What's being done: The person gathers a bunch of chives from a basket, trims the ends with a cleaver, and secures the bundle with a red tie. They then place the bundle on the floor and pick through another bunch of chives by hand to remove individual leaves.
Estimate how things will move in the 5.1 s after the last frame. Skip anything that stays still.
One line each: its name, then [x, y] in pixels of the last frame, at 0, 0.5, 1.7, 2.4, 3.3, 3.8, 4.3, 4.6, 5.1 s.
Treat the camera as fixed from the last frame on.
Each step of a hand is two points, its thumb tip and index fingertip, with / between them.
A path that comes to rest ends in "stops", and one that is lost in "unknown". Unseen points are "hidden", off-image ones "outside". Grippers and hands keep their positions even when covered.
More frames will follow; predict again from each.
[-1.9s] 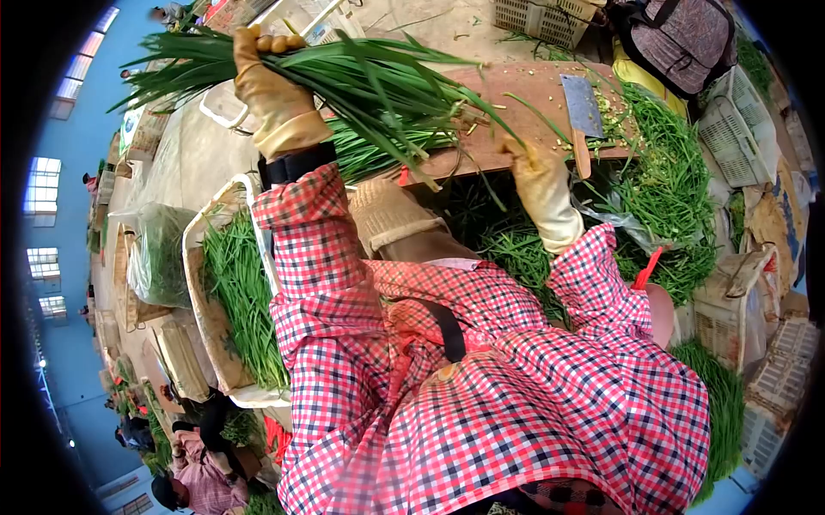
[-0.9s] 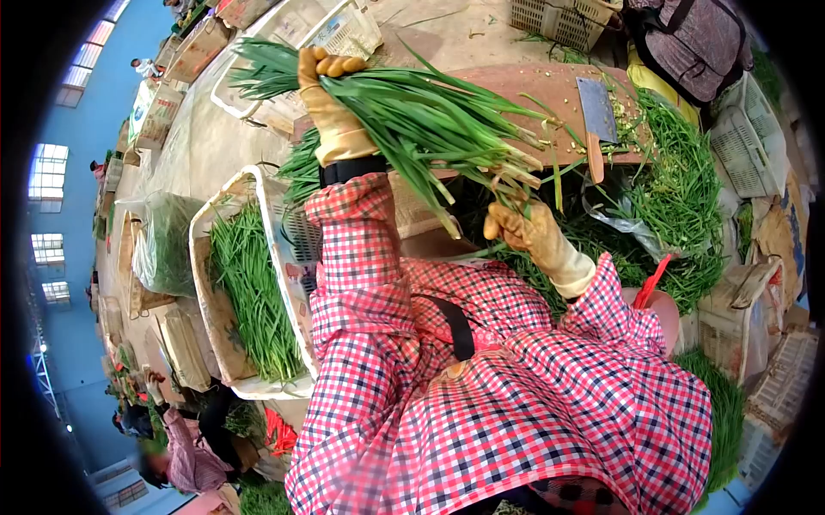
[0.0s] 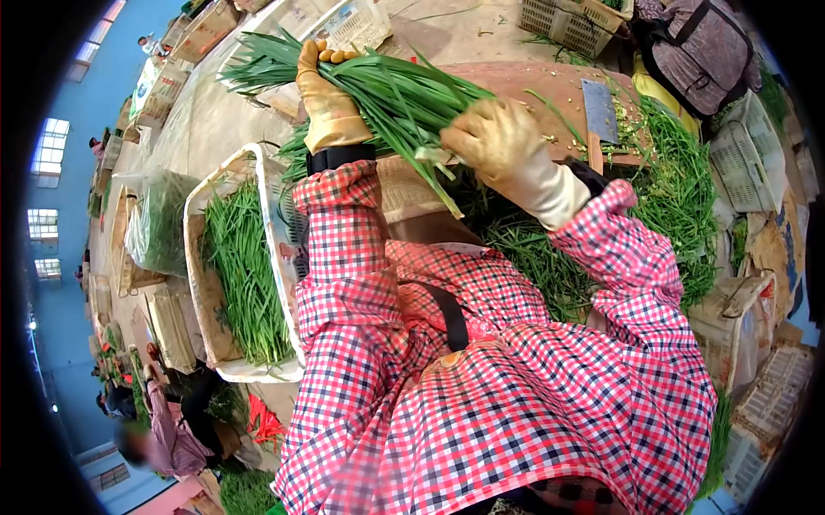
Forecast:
bunch of green chives: [376, 94] [380, 107] [369, 116] [376, 122] [384, 129] [383, 130] [380, 140] [370, 142] [362, 151]
left hand: [309, 42]/[319, 51] [309, 56]/[317, 62] [293, 76]/[303, 81] [303, 83]/[312, 88] [316, 73]/[327, 78] [306, 76]/[318, 85] [301, 80]/[309, 90] [280, 89]/[289, 98] [269, 102]/[273, 116]
right hand: [464, 149]/[456, 133] [517, 160]/[483, 143] [485, 129]/[487, 91] [524, 112]/[508, 110] [493, 190]/[513, 183] [496, 170]/[498, 146] [496, 190]/[496, 186] [533, 207]/[534, 184] [543, 178]/[537, 172]

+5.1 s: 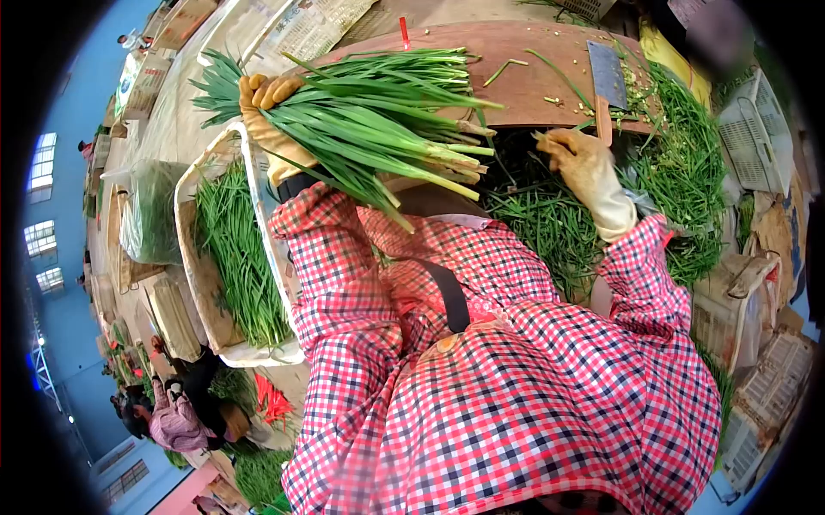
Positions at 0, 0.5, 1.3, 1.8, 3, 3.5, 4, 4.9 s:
bunch of green chives: [346, 122] [347, 120] [367, 119] [385, 126] [387, 105] [386, 107] [376, 129] [373, 137]
left hand: [245, 80]/[249, 94] [264, 62]/[275, 71] [287, 59]/[293, 69] [315, 58]/[316, 70] [311, 66]/[316, 66] [299, 72]/[307, 70] [292, 73]/[305, 82] [292, 78]/[306, 89]
right hand: [546, 144]/[539, 138] [460, 131]/[463, 127] [484, 129]/[478, 132] [503, 152]/[512, 141] [513, 154]/[504, 143] [517, 153]/[519, 135] [496, 193]/[503, 176] [502, 163]/[501, 153]

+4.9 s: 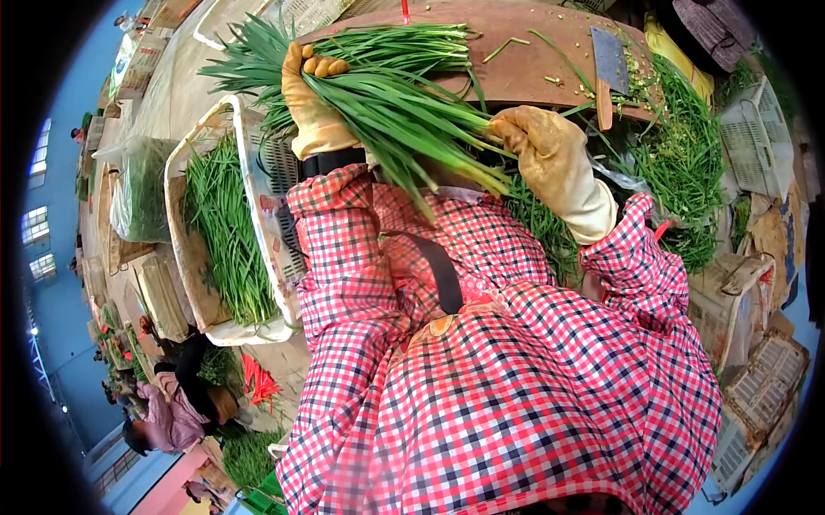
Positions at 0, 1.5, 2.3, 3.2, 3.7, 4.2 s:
bunch of green chives: [367, 107] [380, 95] [372, 109] [380, 117] [377, 114] [342, 121]
left hand: [289, 46]/[302, 57] [294, 66]/[305, 71] [286, 54]/[298, 65] [309, 56]/[314, 67] [289, 50]/[301, 60] [234, 94]/[243, 103]
right hand: [500, 133]/[499, 124] [518, 93]/[514, 104] [497, 127]/[499, 121] [494, 117]/[500, 111] [505, 139]/[510, 126] [567, 127]/[569, 123]

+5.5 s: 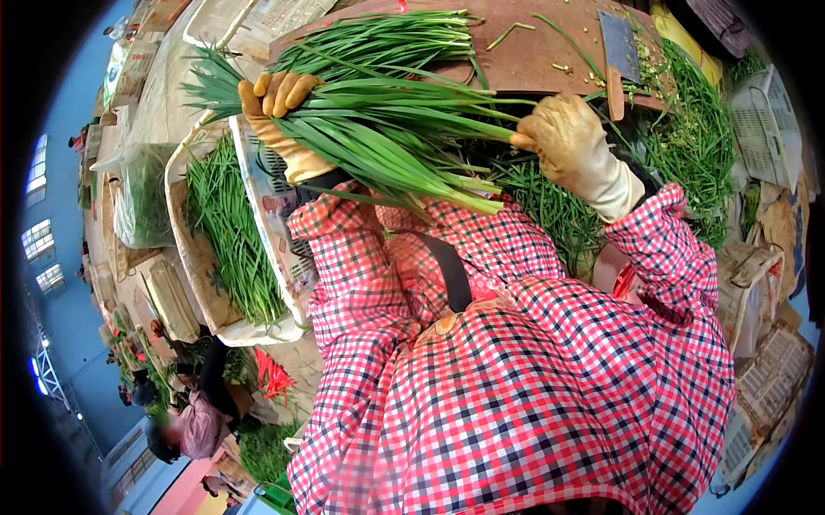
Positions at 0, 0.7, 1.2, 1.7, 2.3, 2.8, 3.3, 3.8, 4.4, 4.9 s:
bunch of green chives: [355, 126] [342, 132] [334, 131] [328, 143] [317, 169] [323, 172] stops
left hand: [236, 87]/[256, 95] [207, 110]/[225, 120] [206, 119]/[224, 130] [197, 131]/[219, 141] [177, 160]/[199, 167] [178, 171]/[200, 177] [176, 185]/[195, 191] [176, 190]/[193, 198] [186, 186]/[212, 194] [184, 188]/[203, 193]
right hand: [513, 141]/[530, 134] [461, 173]/[447, 148] [544, 176]/[544, 168] [456, 180]/[454, 166] [484, 124]/[475, 121] [459, 112]/[446, 100] [469, 122]/[451, 96] [495, 135]/[478, 97] [484, 104]/[466, 106] [485, 135]/[465, 130]

